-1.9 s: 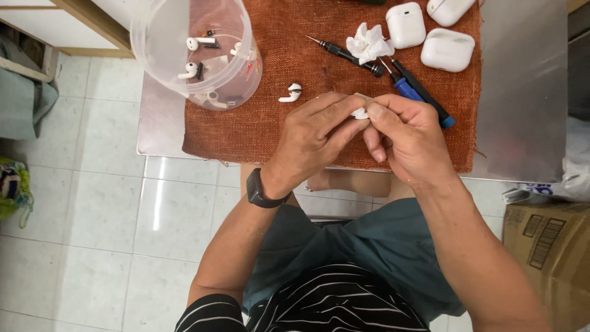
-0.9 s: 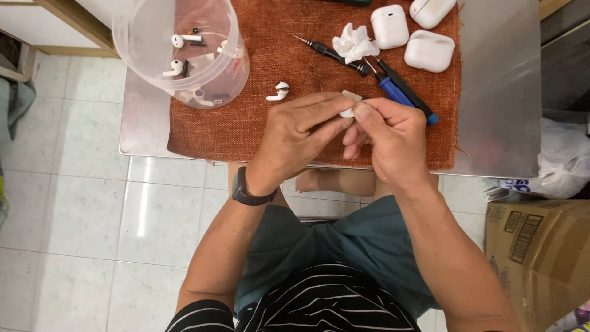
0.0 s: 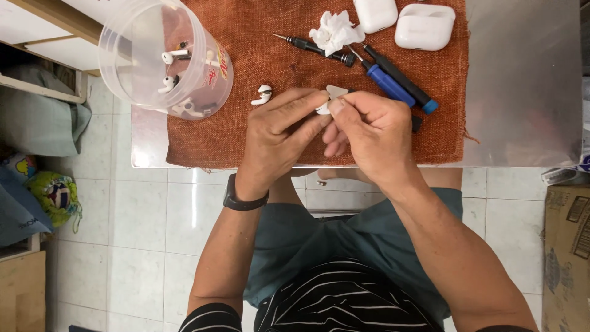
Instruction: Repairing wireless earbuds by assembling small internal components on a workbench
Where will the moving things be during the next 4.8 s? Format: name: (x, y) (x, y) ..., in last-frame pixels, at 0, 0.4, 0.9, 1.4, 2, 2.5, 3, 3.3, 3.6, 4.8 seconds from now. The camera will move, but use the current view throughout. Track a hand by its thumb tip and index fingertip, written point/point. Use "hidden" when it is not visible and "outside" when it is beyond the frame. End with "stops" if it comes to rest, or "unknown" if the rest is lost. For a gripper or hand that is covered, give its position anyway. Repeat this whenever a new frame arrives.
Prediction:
white earbud with stem: (324, 109) (317, 106) (321, 114) (324, 112) (329, 106) (336, 100) (330, 108) (340, 114) (329, 111) (331, 121)
small white earbud speaker cap: hidden hidden hidden (318, 105) (306, 92) (313, 98) (320, 104) hidden hidden hidden
left hand: (329, 118)/(329, 95) (326, 112)/(325, 96) (318, 124)/(328, 106) (318, 114)/(326, 94) (298, 84)/(310, 77) (297, 108)/(301, 93) (322, 107)/(328, 90) (329, 118)/(338, 101) (333, 123)/(330, 100) (339, 134)/(340, 104)
right hand: (337, 102)/(326, 118) (331, 98)/(328, 91) (332, 109)/(328, 102) (335, 111)/(330, 103) (341, 106)/(338, 98) (347, 100)/(344, 93) (338, 110)/(337, 101) (336, 112)/(334, 102) (339, 114)/(334, 107) (341, 115)/(336, 119)

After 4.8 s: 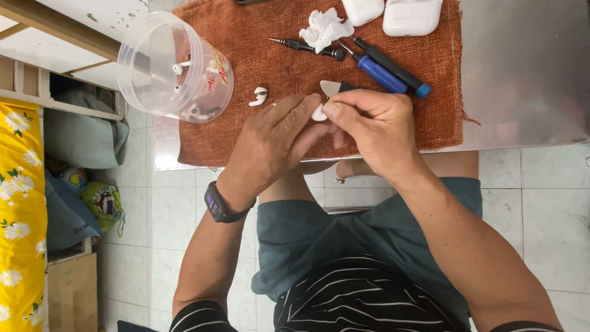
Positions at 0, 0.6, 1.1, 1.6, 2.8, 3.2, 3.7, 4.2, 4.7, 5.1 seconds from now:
white earbud with stem: (320, 113) (322, 114) (307, 112) (302, 110) (306, 114) (310, 108) (307, 111) (309, 105) (313, 97) (310, 99)
left hand: (329, 125)/(325, 96) (324, 121)/(323, 98) (309, 116)/(310, 102) (299, 111)/(314, 107) (307, 124)/(310, 101) (308, 119)/(311, 95) (308, 119)/(311, 104) (304, 94)/(307, 91) (303, 101)/(314, 81) (302, 103)/(312, 85)
right hand: (330, 107)/(326, 111) (330, 103)/(325, 111) (320, 108)/(305, 100) (309, 112)/(303, 98) (319, 111)/(306, 104) (322, 107)/(309, 99) (308, 119)/(301, 96) (311, 104)/(304, 101) (316, 97)/(312, 100) (313, 101)/(312, 102)

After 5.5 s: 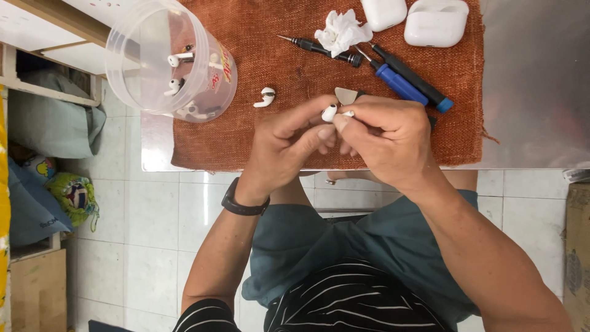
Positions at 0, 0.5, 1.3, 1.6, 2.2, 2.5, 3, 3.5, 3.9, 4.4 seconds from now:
left hand: (328, 131)/(333, 99) (319, 118)/(333, 101) (334, 128)/(340, 99) (333, 128)/(338, 99) (324, 119)/(331, 101) (322, 119)/(330, 101) (326, 125)/(330, 97) (321, 116)/(326, 97) (321, 114)/(328, 99) (323, 111)/(334, 95)
right hand: (340, 115)/(333, 128) (335, 118)/(327, 124) (345, 118)/(336, 127) (343, 116)/(336, 127) (340, 112)/(331, 118) (339, 115)/(330, 118) (341, 111)/(331, 119) (337, 107)/(328, 110) stops

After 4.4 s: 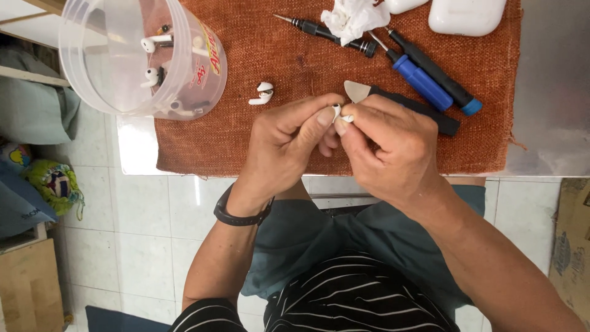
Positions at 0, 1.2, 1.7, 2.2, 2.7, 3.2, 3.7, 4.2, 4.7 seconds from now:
left hand: (329, 115)/(342, 95) (327, 113)/(335, 94) (332, 120)/(337, 95) (343, 120)/(332, 94) (339, 112)/(334, 86) (343, 118)/(331, 83) (342, 134)/(345, 99) (329, 121)/(337, 93) (330, 117)/(337, 88)
right hand: (347, 112)/(336, 118) (344, 112)/(337, 120) (348, 110)/(337, 123) (349, 101)/(345, 126) (350, 96)/(346, 127) (347, 100)/(350, 134) (341, 115)/(345, 141) (340, 109)/(341, 135) (343, 106)/(336, 128)

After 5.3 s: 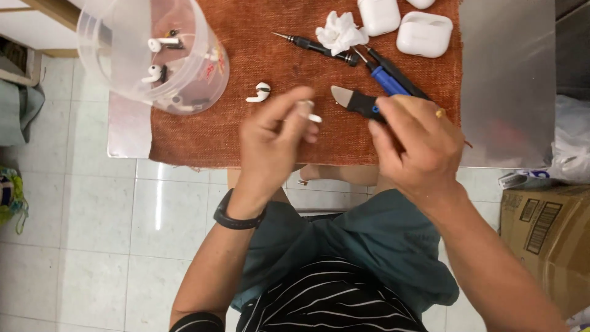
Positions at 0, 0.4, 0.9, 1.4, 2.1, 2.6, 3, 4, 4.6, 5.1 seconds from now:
white earbud with stem: (311, 114) (326, 125) (323, 125) (330, 123) (346, 111) (351, 118) (356, 117) (369, 116) (359, 116) (359, 116)
left hand: (304, 110)/(308, 91) (331, 130)/(334, 111) (324, 130)/(332, 111) (328, 120)/(326, 121) (342, 118)/(342, 103) (344, 127)/(347, 107) (347, 121)/(348, 100) (367, 126)/(361, 96) (345, 123)/(345, 114) (355, 124)/(354, 93)
right hand: (369, 121)/(377, 101) (369, 126)/(373, 115) (332, 132)/(319, 117) (338, 114)/(329, 118) (357, 112)/(346, 99) (352, 122)/(359, 105) (357, 122)/(358, 103) (377, 119)/(371, 102) (356, 122)/(361, 102) (364, 118)/(356, 105)

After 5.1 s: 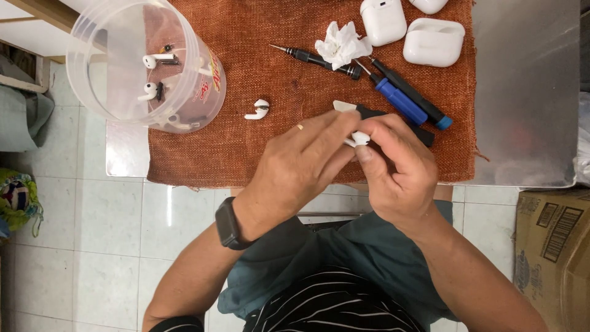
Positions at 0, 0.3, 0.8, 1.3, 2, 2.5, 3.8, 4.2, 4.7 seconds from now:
white earbud with stem: (359, 139) (356, 133) (353, 141) (344, 138) (341, 146) (342, 143) (342, 138) (340, 133) (331, 137)
left hand: (355, 146)/(353, 117) (352, 138)/(352, 119) (351, 147)/(350, 133) (356, 155)/(348, 129) (342, 159)/(347, 132) (337, 151)/(345, 127) (340, 149)/(342, 127) (340, 141)/(341, 123) (339, 147)/(336, 126)
right hand: (364, 143)/(356, 127) (358, 137)/(358, 112) (353, 140)/(355, 127) (360, 151)/(357, 128) (345, 143)/(345, 132) (349, 135)/(341, 124) (337, 136)/(345, 125) (333, 128)/(341, 126) (341, 136)/(339, 127)

